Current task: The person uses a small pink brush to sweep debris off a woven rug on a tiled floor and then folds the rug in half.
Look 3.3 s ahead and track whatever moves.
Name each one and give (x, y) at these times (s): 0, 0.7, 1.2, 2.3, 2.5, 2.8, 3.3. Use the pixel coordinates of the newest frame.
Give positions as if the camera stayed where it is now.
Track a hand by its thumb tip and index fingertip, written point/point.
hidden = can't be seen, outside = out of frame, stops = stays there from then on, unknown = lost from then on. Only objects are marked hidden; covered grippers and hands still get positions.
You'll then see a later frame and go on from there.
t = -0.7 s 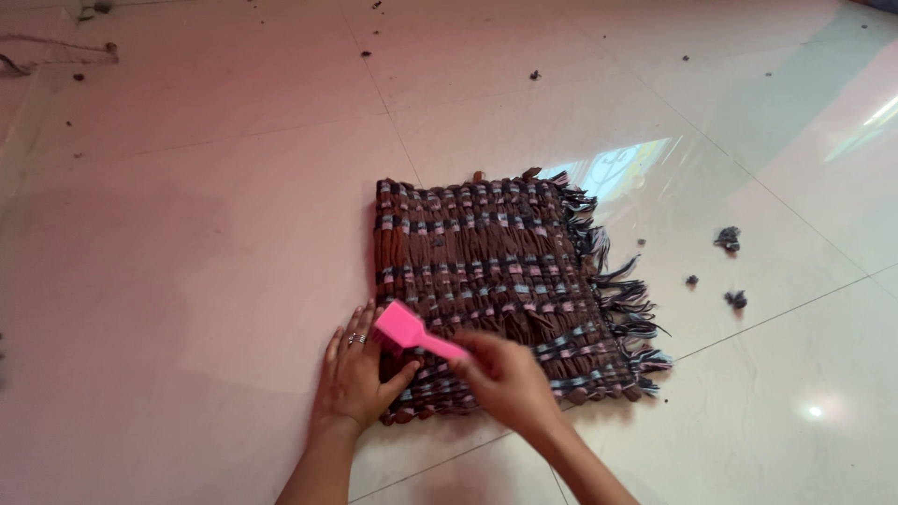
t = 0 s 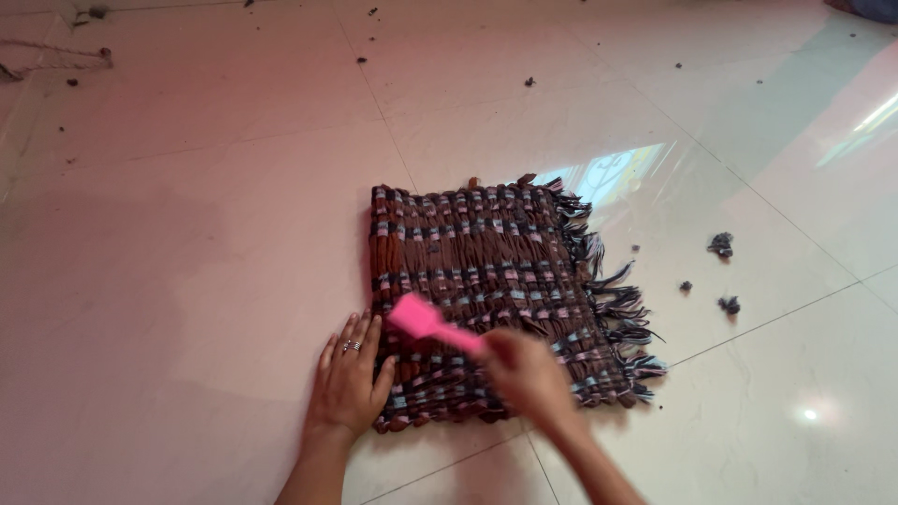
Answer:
small pink brush: (434, 325) (491, 287) (427, 321) (411, 326) (484, 289) (449, 307) (506, 286)
right hand: (480, 352)/(480, 352) (534, 323)/(533, 327) (481, 353)/(475, 358) (456, 356)/(462, 364) (520, 320)/(521, 326) (494, 323)/(499, 343) (546, 306)/(554, 323)

